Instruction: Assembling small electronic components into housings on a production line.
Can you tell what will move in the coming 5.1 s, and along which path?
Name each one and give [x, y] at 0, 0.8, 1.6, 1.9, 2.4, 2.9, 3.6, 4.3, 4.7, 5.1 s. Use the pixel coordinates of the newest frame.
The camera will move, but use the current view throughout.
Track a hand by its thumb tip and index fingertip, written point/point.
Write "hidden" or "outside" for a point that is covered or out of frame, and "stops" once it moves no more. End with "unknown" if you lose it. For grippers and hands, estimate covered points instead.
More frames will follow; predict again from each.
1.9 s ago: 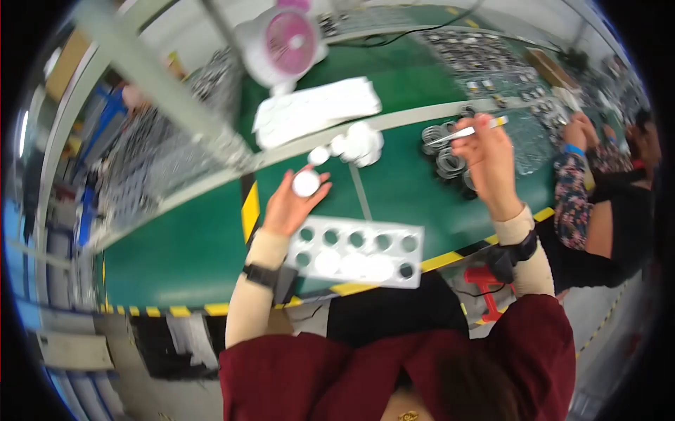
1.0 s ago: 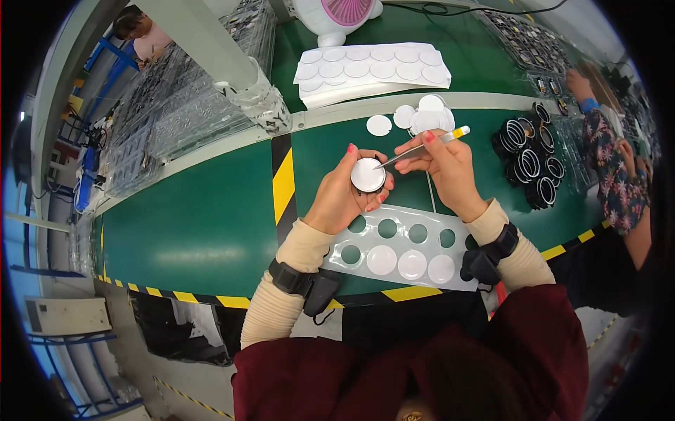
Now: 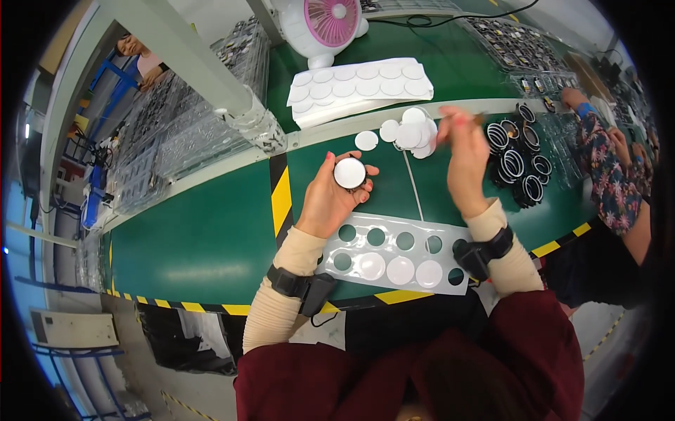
metal tweezers with yellow end: [469, 120] hidden [382, 191] [382, 190] [387, 182] [372, 200] [384, 189] [426, 106] [418, 116] [424, 117]
round black housing: [349, 174] [349, 163] [375, 170] [378, 171] [365, 171] [377, 176] [372, 178] [355, 168] [396, 169] [388, 155]
white round sticker disc: [349, 173] [392, 130] hidden hidden hidden hidden hidden hidden hidden hidden
left hand: [328, 152]/[358, 154] [325, 148]/[353, 143] [353, 160]/[381, 150] [357, 161]/[384, 150] [342, 156]/[375, 149] [363, 165]/[383, 159] [353, 158]/[382, 158] [346, 146]/[373, 152] [404, 174]/[402, 164] [401, 163]/[397, 151]
right hand: [457, 117]/[441, 111] [406, 139]/[408, 132] [377, 185]/[374, 175] [380, 186]/[380, 179] [385, 186]/[384, 177] [383, 200]/[378, 192] [385, 192]/[389, 185] [426, 116]/[418, 114] [418, 131]/[415, 135] [420, 125]/[421, 133]

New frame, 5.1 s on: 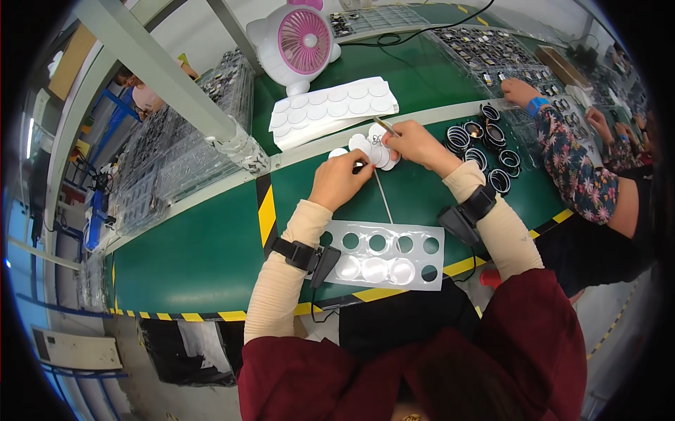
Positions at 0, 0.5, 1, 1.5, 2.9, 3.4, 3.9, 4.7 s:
metal tweezers with yellow end: [388, 128] [397, 135] [383, 124] [408, 145] [384, 253] [423, 215] [414, 162] [400, 170]
round black housing: [359, 166] [368, 149] [352, 145] [371, 164] [340, 227] [334, 219] [355, 181] [366, 187]
white round sticker disc: [402, 272] [402, 272] [402, 272] [402, 272] [379, 259] [381, 210] [382, 159] [374, 179]
left hand: [370, 172]/[366, 162] [378, 159]/[368, 153] [362, 147]/[360, 143] [371, 166]/[378, 151] [354, 239]/[338, 222] [346, 223]/[339, 208] [342, 169]/[367, 173] [376, 202]/[375, 167]
right hand: [385, 136]/[388, 143] [389, 147]/[393, 156] [382, 135]/[388, 138] [406, 153]/[416, 148] [407, 261]/[376, 250] [397, 217]/[391, 206] [387, 160]/[383, 163] [377, 179]/[372, 177]

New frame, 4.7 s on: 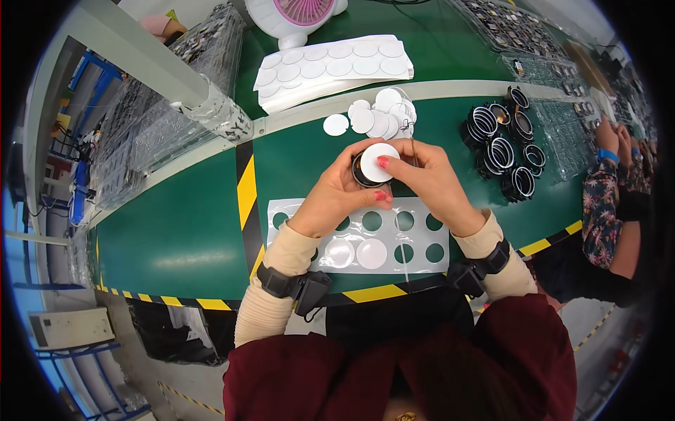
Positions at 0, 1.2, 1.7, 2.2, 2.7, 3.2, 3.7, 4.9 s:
metal tweezers with yellow end: [413, 154] [410, 172] [412, 172] [411, 176] [539, 166] [616, 166] [430, 166] [424, 176]
round black housing: [369, 169] [386, 181] [386, 183] [386, 184] [373, 177] [354, 173] [349, 166] [365, 185]
white round sticker disc: [380, 162] [390, 183] [391, 186] [390, 187] [378, 178] [358, 172] [351, 165] [367, 183]
left hand: [381, 190]/[382, 145] [391, 213]/[392, 154] [392, 215]/[394, 156] [391, 216]/[393, 157] [390, 208]/[392, 152] [369, 167]/[369, 151] [360, 168]/[358, 146] [330, 141]/[382, 170]
right hand: [385, 162]/[378, 158] [385, 182]/[391, 175] [385, 185]/[393, 179] [384, 187]/[390, 178] [456, 143]/[454, 119] [603, 136]/[589, 126] [429, 157]/[413, 152] [414, 158]/[396, 174]

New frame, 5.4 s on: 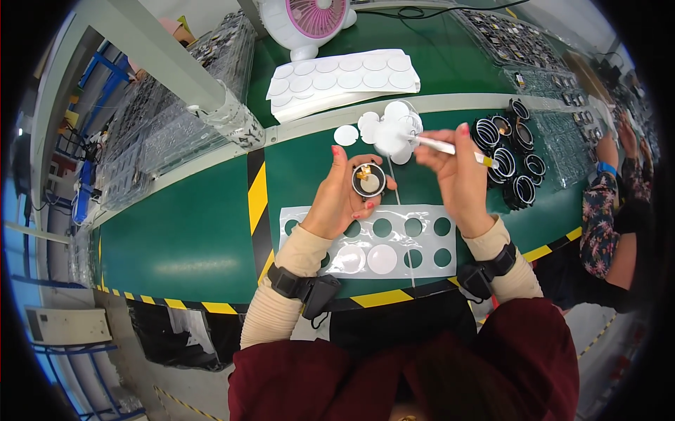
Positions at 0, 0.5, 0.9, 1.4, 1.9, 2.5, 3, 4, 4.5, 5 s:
metal tweezers with yellow end: [454, 151] [463, 151] [481, 184] [498, 222] [509, 255] [464, 267] [471, 272] [463, 272] stops
round black housing: [368, 180] [370, 159] [389, 174] [527, 186] [548, 203] stops
sticker sheet with round holes: [368, 242] [368, 242] [368, 242] [368, 242] [368, 267] [259, 86] [355, 69] [343, 76] [363, 70] [355, 75]
left hand: [332, 144]/[381, 163] [346, 135]/[383, 142] [364, 161]/[393, 149] [382, 225]/[388, 200] [357, 301]/[365, 277] [246, 94]/[245, 75] [349, 95]/[356, 75] [341, 83]/[347, 63] [378, 120]/[401, 102] [353, 89]/[359, 71]
right hand: [453, 128]/[424, 147] [464, 131]/[441, 131] [426, 184]/[425, 163] [508, 203]/[528, 193] [507, 230]/[513, 225] [459, 251]/[465, 246] [455, 260]/[461, 253] [448, 260]/[453, 254] stops

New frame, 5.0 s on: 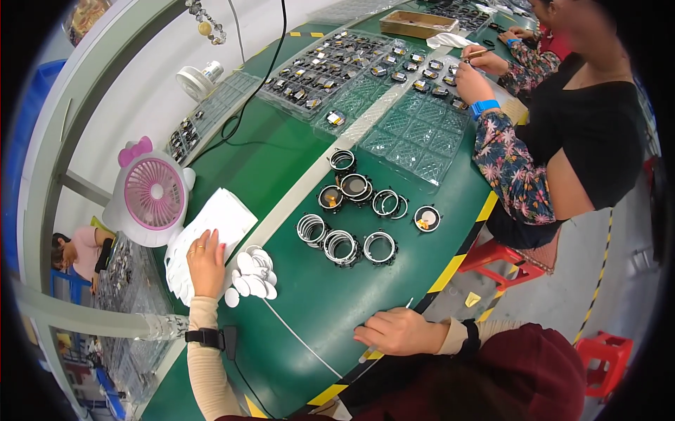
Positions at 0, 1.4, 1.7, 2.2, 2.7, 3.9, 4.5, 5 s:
metal tweezers with yellow end: [384, 334] [381, 334] [381, 335] [379, 333] [383, 335] [211, 242] [243, 314] [244, 316]
bunch of white paper discs: [255, 274] [258, 275] [256, 275] [253, 277] [256, 283] [247, 301] [210, 288] [213, 292]
left hand: [219, 249]/[214, 232] [251, 280]/[245, 252] [256, 290]/[245, 253] [260, 289]/[242, 259] [262, 294]/[246, 270] [254, 298]/[244, 290] [215, 291]/[204, 283] [224, 298]/[210, 289]
right hand: [361, 337]/[363, 331] [359, 339]/[360, 332] [359, 340]/[362, 333] [358, 340]/[359, 333] [362, 340]/[367, 335] [212, 260]/[227, 247] [241, 309]/[239, 309] [239, 322]/[238, 321]

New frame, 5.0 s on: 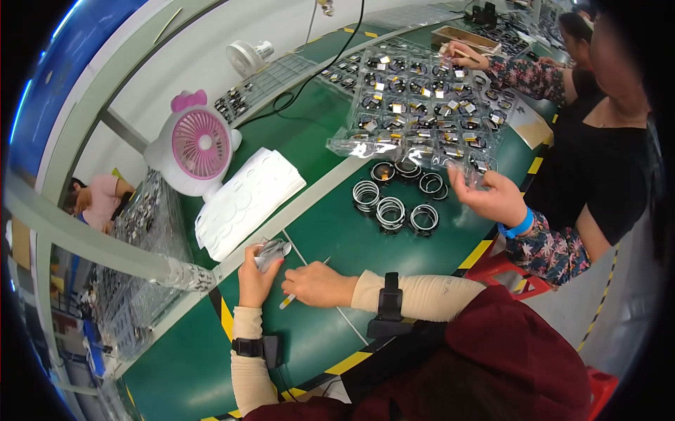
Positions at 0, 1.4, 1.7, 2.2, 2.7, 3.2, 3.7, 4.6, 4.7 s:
metal tweezers with yellow end: [303, 285] [445, 317] [456, 326] [459, 324] [450, 316] [430, 387] [327, 308] [370, 404] hidden
bunch of white paper discs: [272, 253] [334, 243] [306, 243] [239, 206] outside outside hidden hidden hidden
white notched paper disc: [345, 260] [345, 260] [345, 260] [345, 260] [345, 260] [345, 260] [329, 266] [345, 369] [338, 379]
left hand: [279, 262]/[263, 249] [349, 242]/[332, 228] [327, 235]/[291, 233] [237, 199]/[235, 194] outside outside outside outside outside
right hand: [295, 292]/[294, 290] [437, 207]/[406, 214] [437, 199]/[407, 205] [424, 215]/[412, 220] [431, 310]/[429, 312] [413, 375]/[407, 381] [343, 299]/[337, 291] [357, 401]/[342, 401] [348, 409]/[333, 402]

